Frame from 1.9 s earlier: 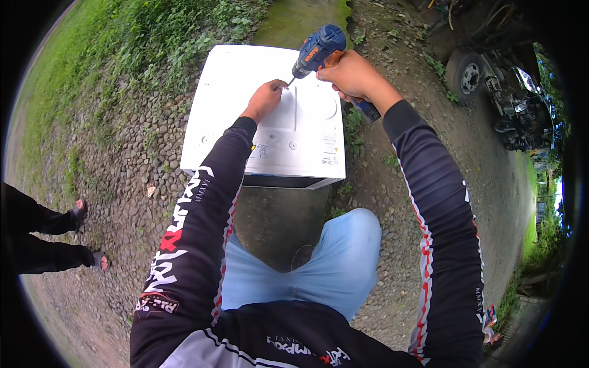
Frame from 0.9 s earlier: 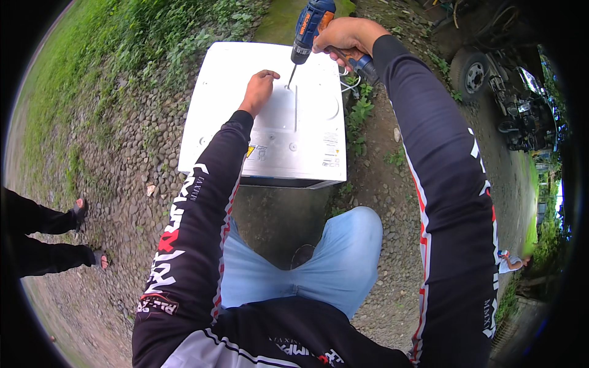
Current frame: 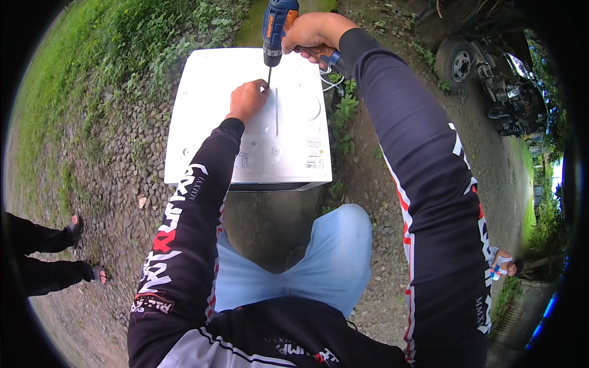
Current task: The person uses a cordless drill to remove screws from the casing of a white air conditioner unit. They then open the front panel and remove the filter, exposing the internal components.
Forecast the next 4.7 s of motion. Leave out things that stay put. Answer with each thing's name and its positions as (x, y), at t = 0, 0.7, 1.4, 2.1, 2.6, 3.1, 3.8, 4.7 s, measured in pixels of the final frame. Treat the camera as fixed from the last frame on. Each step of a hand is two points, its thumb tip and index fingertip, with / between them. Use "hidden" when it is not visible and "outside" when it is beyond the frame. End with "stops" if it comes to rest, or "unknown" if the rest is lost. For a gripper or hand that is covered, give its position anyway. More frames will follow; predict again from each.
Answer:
blue and orange cordless drill: (281, 22) (331, 71) (357, 209) (354, 203) (356, 202) (356, 201) (354, 177) (352, 189)
left hand: (268, 91)/(265, 89) (265, 88)/(263, 86) (301, 97)/(301, 106) (315, 114)/(302, 126) (316, 114)/(301, 126) (315, 114)/(302, 126) (321, 114)/(306, 128) (320, 116)/(305, 129)
right hand: (286, 49)/(299, 54) (333, 90)/(344, 98) (348, 209)/(342, 215) (346, 205)/(340, 211) (348, 204)/(342, 211) (348, 204)/(343, 211) (347, 184)/(351, 188) (347, 196)/(348, 199)

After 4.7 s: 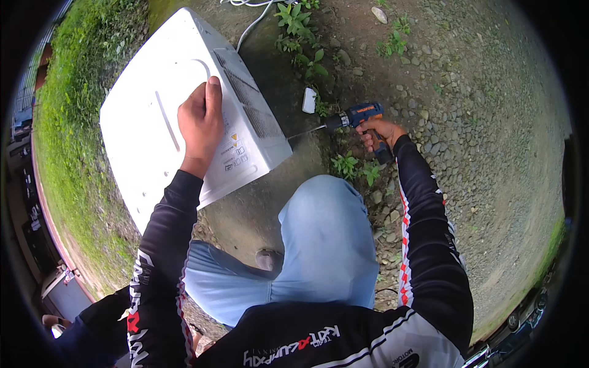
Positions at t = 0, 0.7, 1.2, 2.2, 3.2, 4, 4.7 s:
blue and orange cordless drill: (363, 115) (396, 134) (433, 158) (340, 82) (342, 86) (337, 65) (330, 56)
left hand: (213, 80)/(214, 105) (201, 98)/(214, 126) (279, 133)/(307, 167) (242, 47)/(228, 66) (243, 50)/(228, 69) (248, 47)/(232, 66) (253, 49)/(237, 68)
right hand: (358, 127)/(362, 131) (389, 146)/(384, 150) (418, 183)/(409, 179) (328, 94)/(326, 99) (329, 98)/(327, 103) (328, 75)/(329, 80) (326, 68)/(328, 73)

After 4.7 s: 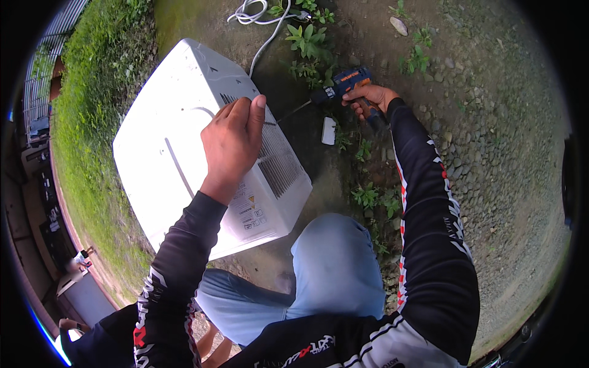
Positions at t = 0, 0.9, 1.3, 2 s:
blue and orange cordless drill: (350, 83) (351, 87) (354, 96) (353, 86)
left hand: (262, 100)/(247, 120) (266, 102)/(252, 120) (266, 101)/(252, 118) (276, 104)/(260, 121)
right hand: (345, 98)/(348, 102) (345, 103)/(354, 110) (346, 109)/(354, 116) (345, 102)/(358, 106)

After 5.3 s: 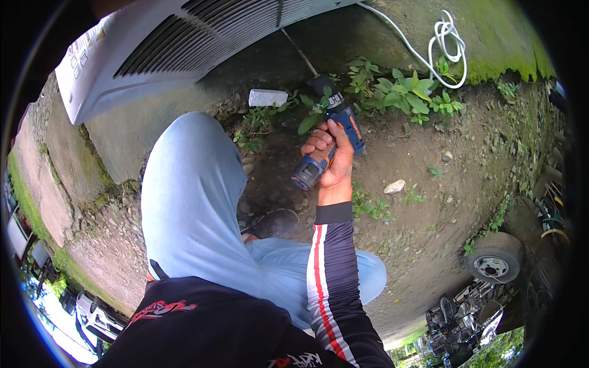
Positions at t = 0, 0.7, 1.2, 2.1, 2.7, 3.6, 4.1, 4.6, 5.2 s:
blue and orange cordless drill: (341, 124) (334, 123) (333, 123) (389, 130) (390, 115) (380, 107) (378, 106) (375, 107) (381, 114)
right hand: (333, 123)/(328, 128) (330, 118)/(325, 124) (332, 119)/(326, 124) (378, 120)/(369, 117) (376, 103)/(368, 100) (374, 99)/(368, 96) (373, 98)/(368, 102) (371, 101)/(365, 104) (369, 102)/(365, 106)

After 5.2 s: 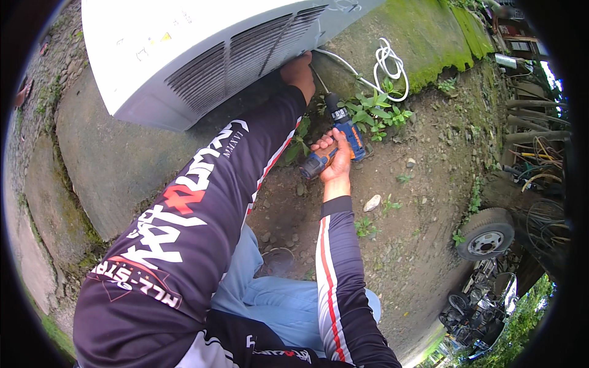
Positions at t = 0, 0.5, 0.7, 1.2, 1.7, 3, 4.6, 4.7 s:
blue and orange cordless drill: (348, 137) (370, 152) (396, 169) (372, 278) outside hidden outside outside
left hand: (309, 52)/(301, 59) (313, 63)/(316, 71) (329, 107)/(331, 123) (63, 287)/(88, 334) unknown
right hand: (336, 129)/(333, 134) (361, 151)/(354, 150) (382, 171)/(373, 171) (351, 287)/(353, 287) outside unknown

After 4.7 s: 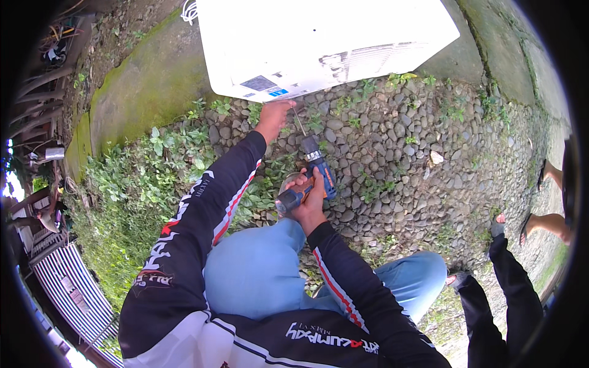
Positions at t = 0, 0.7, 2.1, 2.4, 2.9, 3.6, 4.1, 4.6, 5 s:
blue and orange cordless drill: (318, 173) (315, 171) (308, 172) (307, 170) (308, 169) (309, 169) (307, 168) (339, 181) (378, 163)
left hand: (290, 103)/(295, 104) (293, 100)/(297, 102) (230, 27)/(234, 24) (237, 28)/(241, 22) (237, 29)/(239, 23) (289, 107)/(290, 105) (297, 95)/(296, 98) (283, 99)/(288, 103) (342, 93)/(349, 96)
right hand: (318, 168)/(306, 171) (311, 164)/(304, 168) (305, 165)/(299, 167) (306, 166)/(301, 170) (306, 166)/(301, 172) (305, 166)/(303, 173) (304, 168)/(302, 175) (330, 179)/(324, 181) (368, 158)/(364, 158)

